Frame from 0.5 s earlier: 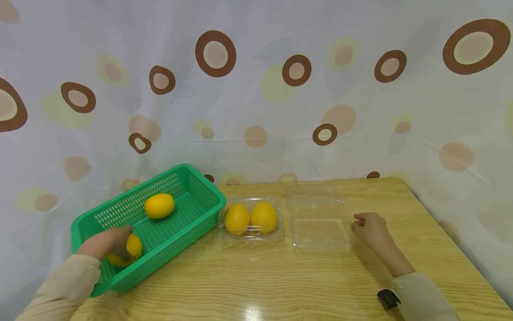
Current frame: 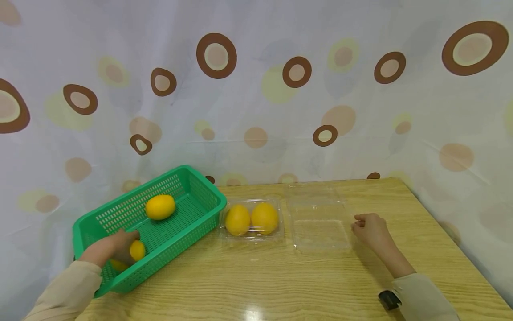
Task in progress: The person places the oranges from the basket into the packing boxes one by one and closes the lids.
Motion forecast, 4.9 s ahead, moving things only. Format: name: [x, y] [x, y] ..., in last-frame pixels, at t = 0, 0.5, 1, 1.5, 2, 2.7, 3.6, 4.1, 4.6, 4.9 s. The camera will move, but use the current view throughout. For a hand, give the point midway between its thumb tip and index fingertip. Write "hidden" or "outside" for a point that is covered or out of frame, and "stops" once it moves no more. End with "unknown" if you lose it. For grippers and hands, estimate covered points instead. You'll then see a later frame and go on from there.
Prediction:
yellow-orange citrus fruit: [129, 246] [132, 242] [150, 218] [188, 208] [233, 207] [292, 215] [319, 223] [320, 226] [329, 226] [330, 226]

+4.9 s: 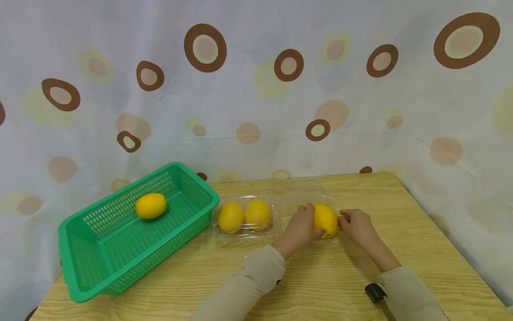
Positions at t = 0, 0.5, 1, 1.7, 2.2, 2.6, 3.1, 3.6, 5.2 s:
left hand: [323, 218] [322, 218] [318, 218] [300, 208] [259, 188] [219, 178] [188, 180] unknown

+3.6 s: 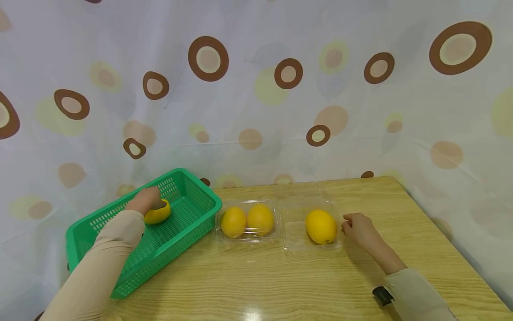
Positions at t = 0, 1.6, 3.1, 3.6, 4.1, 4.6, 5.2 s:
yellow-orange citrus fruit: [157, 211] [162, 213] [166, 210] [170, 195] [196, 177] [248, 186] [297, 214]

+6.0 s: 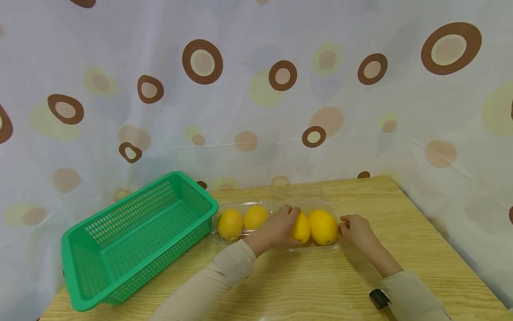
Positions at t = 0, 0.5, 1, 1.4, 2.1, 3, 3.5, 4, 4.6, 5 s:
left hand: [304, 223] [304, 225] [304, 226] [303, 226] [297, 209] [274, 187] [276, 179] [277, 182] [282, 195] [285, 209]
right hand: [343, 219] [343, 218] [343, 215] [336, 196] [330, 195] [332, 186] [337, 181] [341, 181] [345, 190] [345, 202]

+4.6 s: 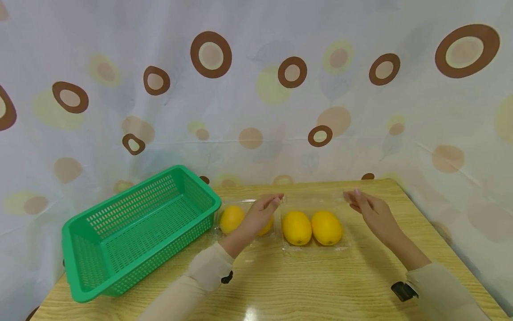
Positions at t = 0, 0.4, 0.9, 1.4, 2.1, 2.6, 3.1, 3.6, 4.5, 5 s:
left hand: [286, 195] [289, 208] [292, 228] [290, 233] [287, 249] [296, 245] [298, 241] [296, 239] stops
right hand: [351, 192] [350, 204] [347, 215] [347, 222] [352, 236] [350, 238] [349, 235] [347, 233] [346, 229] [348, 228]

